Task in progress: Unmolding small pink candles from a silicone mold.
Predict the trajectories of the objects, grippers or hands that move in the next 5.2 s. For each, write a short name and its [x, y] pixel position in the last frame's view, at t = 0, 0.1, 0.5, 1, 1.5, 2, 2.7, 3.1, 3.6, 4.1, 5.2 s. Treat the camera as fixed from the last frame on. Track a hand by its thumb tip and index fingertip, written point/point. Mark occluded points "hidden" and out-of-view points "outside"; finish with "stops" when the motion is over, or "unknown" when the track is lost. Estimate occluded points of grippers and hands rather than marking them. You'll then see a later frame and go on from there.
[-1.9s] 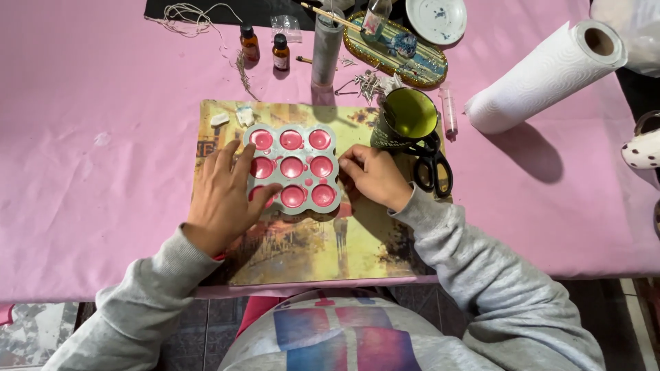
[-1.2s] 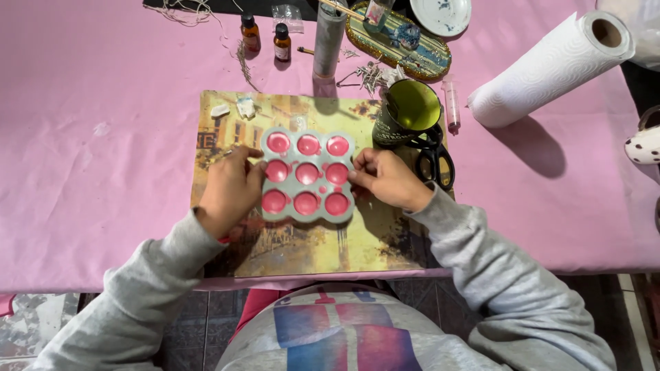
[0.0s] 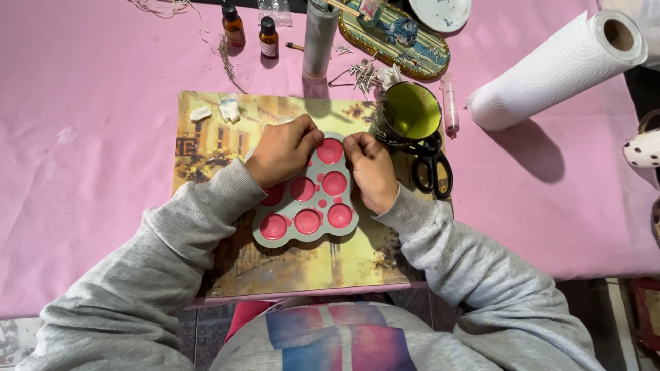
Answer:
small pink candle: [330, 150] [330, 150] [332, 151] [330, 152] [331, 153] [333, 151] [334, 148] [333, 144] [327, 141] [306, 127] [208, 122]
left hand: [318, 135]/[312, 144] [318, 135]/[313, 144] [326, 164]/[318, 139] [324, 169]/[319, 141] [324, 169]/[323, 139] [325, 169]/[326, 137] [339, 173]/[334, 135] [338, 168]/[332, 132] [334, 161]/[334, 131] [311, 154]/[311, 111] [226, 141]/[213, 107]

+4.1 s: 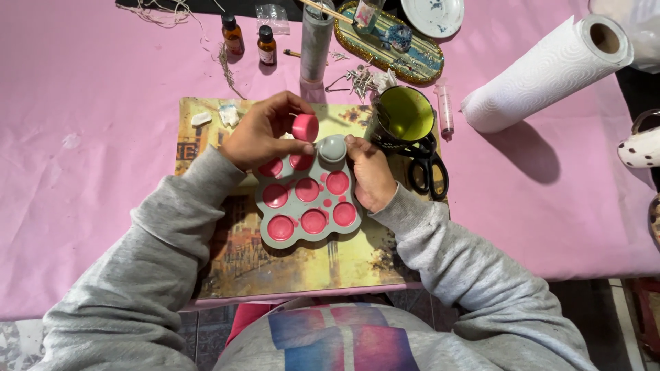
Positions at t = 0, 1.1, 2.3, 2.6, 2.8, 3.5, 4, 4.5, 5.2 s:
gray silicone mold: [307, 191] [308, 189] [307, 190] [306, 190] [305, 189] [304, 185] [303, 175] stops
small pink candle: [305, 128] [209, 124] [215, 125] stops
small pink candle: [337, 182] [336, 181] [337, 183] [335, 182] [335, 180] [332, 173] [333, 165] stops
small pink candle: [344, 213] [346, 211] [344, 213] [344, 212] [343, 210] [343, 202] stops
left hand: [311, 155]/[310, 112] [227, 143]/[215, 109] [320, 143]/[317, 143] [319, 142]/[314, 141] [319, 142]/[314, 138] [311, 134]/[304, 128] [320, 124]/[311, 110] [355, 189]/[328, 128] [354, 191]/[327, 133]
right hand: [347, 138]/[342, 144] [344, 137]/[343, 137] [328, 151]/[327, 143] [325, 161]/[326, 144] [322, 155]/[323, 140] [335, 154]/[335, 144] [343, 157]/[345, 160] [345, 149]/[346, 155] [347, 149]/[353, 156]

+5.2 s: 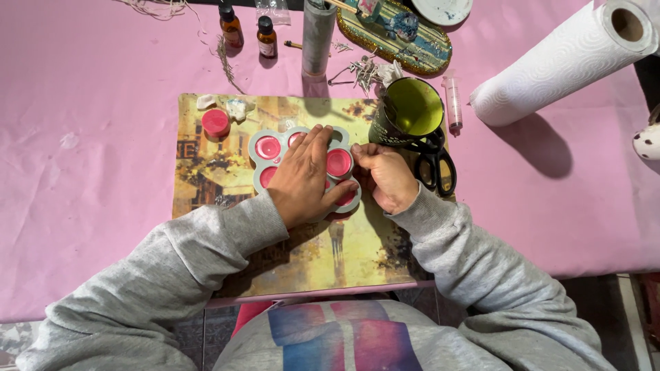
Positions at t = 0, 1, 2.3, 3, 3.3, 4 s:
small pink candle: [339, 163] [341, 159] [221, 159] [217, 153] stops
left hand: [356, 188]/[329, 131] [354, 176]/[343, 143] [237, 175]/[217, 143] [312, 178]/[308, 160] [341, 173]/[335, 132] [338, 169]/[333, 133]
right hand: [348, 146]/[355, 153] [353, 147]/[350, 153] [348, 142]/[343, 146] [338, 156]/[343, 151] [340, 157]/[342, 149] [342, 156]/[344, 146]

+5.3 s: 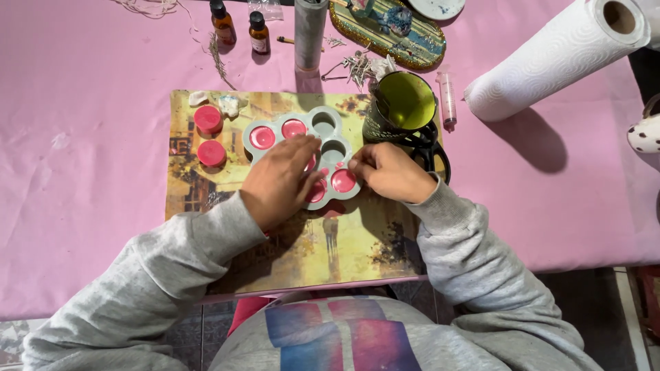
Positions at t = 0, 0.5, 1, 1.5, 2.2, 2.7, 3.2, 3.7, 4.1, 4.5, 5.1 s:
small pink candle: [343, 180] [340, 170] [339, 164] [341, 164] [340, 163] [340, 162] [340, 159] [330, 151] [217, 167] [169, 133] [173, 84]
left hand: [322, 175]/[318, 138] [352, 193]/[331, 133] [357, 197]/[338, 127] [354, 189]/[333, 129] [352, 188]/[330, 129] [351, 188]/[332, 132] [349, 186]/[339, 143] [337, 170]/[330, 137] [220, 184]/[214, 150] [169, 152]/[158, 134] [168, 94]/[164, 70]
right hand: [353, 167]/[353, 173] [353, 160]/[354, 162] [350, 162]/[356, 163] [351, 162]/[355, 163] [357, 158]/[356, 162] [359, 156]/[357, 159] [357, 158]/[358, 158] [358, 159]/[358, 160] [357, 163]/[352, 161] stops

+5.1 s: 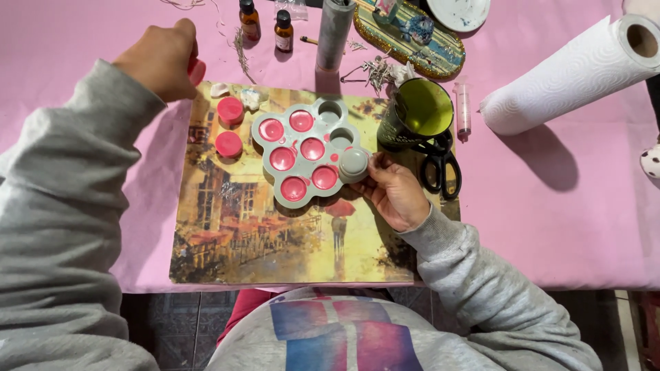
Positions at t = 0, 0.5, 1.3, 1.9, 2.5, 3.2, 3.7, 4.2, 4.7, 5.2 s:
small pink candle: [230, 110] [230, 110] [230, 110] [190, 66] [138, 32] [142, 38] [149, 54] [164, 67] stops
small pink candle: [229, 144] [229, 144] [229, 144] [229, 144] [229, 144] [229, 144] [229, 144] [227, 145] [144, 78] [149, 83]
small pink candle: [195, 71] [187, 50] stops
left hand: [190, 80]/[188, 56] [191, 76]/[183, 37] [226, 97]/[208, 71] [206, 79]/[188, 66] [153, 43]/[135, 14] [158, 46]/[138, 13] [160, 59]/[133, 15] [238, 164]/[238, 129] [157, 84]/[132, 47] [201, 97]/[184, 72]
right hand: [372, 166]/[369, 161] [375, 163]/[371, 161] [372, 167]/[369, 165] [371, 154]/[369, 156] [367, 165]/[365, 159] [366, 162]/[367, 152] [366, 163]/[368, 155] [368, 163]/[371, 154] [371, 164]/[367, 152] [358, 160]/[357, 162]

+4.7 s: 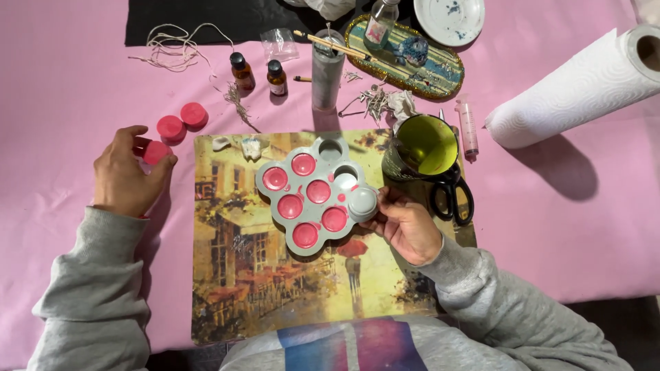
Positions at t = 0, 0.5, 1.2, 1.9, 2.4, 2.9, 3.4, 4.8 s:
gray silicone mold: [318, 194] [322, 200] [325, 199] [325, 199] [324, 199] [322, 199] [327, 207] [329, 213]
small pink candle: [157, 154] [161, 163] [170, 182] stops
left hand: [169, 158]/[142, 130] [210, 173]/[191, 155] [361, 219]/[361, 206] [363, 219]/[362, 210] [357, 222]/[360, 211] [358, 218]/[358, 209] [367, 243]/[369, 234] [268, 231]/[263, 227]
right hand: [383, 205]/[378, 193] [370, 207]/[369, 205] [365, 205]/[369, 199] [367, 205]/[370, 201] [370, 206]/[374, 201] [368, 206]/[376, 200] [377, 219]/[388, 208] [390, 230]/[386, 217]

